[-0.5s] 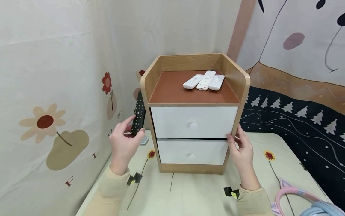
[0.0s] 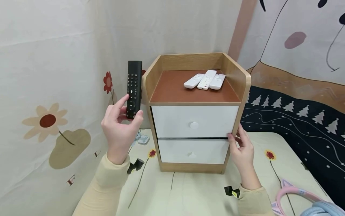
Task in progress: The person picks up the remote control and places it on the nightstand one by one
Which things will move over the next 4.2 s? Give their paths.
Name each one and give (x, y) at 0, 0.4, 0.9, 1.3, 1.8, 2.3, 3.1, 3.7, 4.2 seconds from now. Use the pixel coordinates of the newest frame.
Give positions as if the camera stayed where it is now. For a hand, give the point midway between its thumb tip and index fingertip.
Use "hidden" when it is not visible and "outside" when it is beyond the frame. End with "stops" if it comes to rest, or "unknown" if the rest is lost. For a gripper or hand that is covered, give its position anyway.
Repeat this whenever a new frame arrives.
black remote control: (134, 89) (153, 81) (175, 83) (181, 80) (180, 78) (181, 80) (184, 80) stops
left hand: (129, 103) (145, 96) (165, 95) (171, 91) (172, 88) (173, 87) (179, 85) stops

